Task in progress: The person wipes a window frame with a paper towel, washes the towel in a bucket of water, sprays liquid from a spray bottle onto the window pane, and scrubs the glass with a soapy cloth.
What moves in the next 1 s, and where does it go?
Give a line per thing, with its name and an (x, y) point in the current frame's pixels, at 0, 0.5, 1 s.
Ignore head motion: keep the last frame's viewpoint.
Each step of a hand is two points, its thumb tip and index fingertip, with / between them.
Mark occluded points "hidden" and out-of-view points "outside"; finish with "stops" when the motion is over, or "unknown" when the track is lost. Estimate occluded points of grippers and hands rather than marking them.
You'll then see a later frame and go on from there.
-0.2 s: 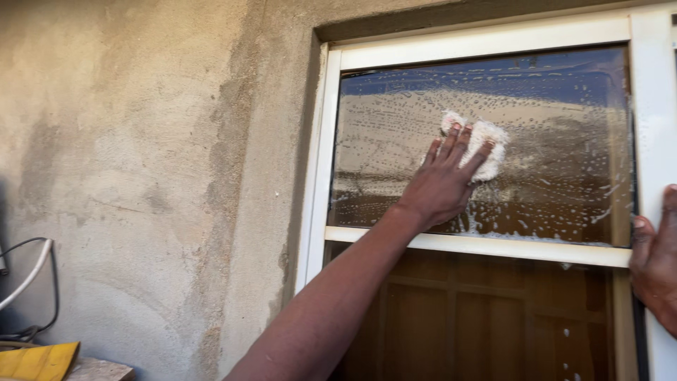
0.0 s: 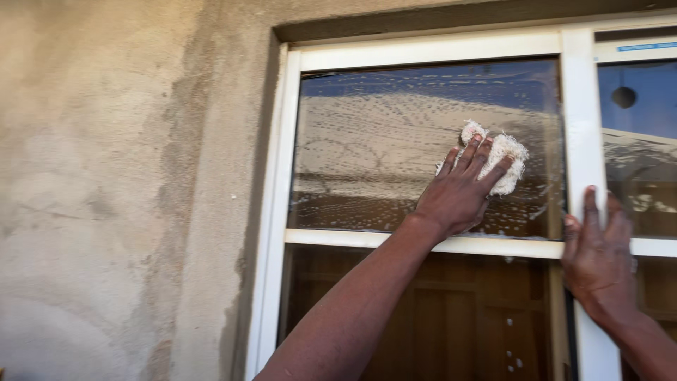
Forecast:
white soapy cloth: (489, 159) (548, 204) (316, 191)
left hand: (477, 193)/(512, 156) (531, 233)/(573, 205) (318, 227)/(334, 184)
right hand: (572, 221)/(597, 185) (580, 229)/(603, 192) (575, 240)/(595, 208)

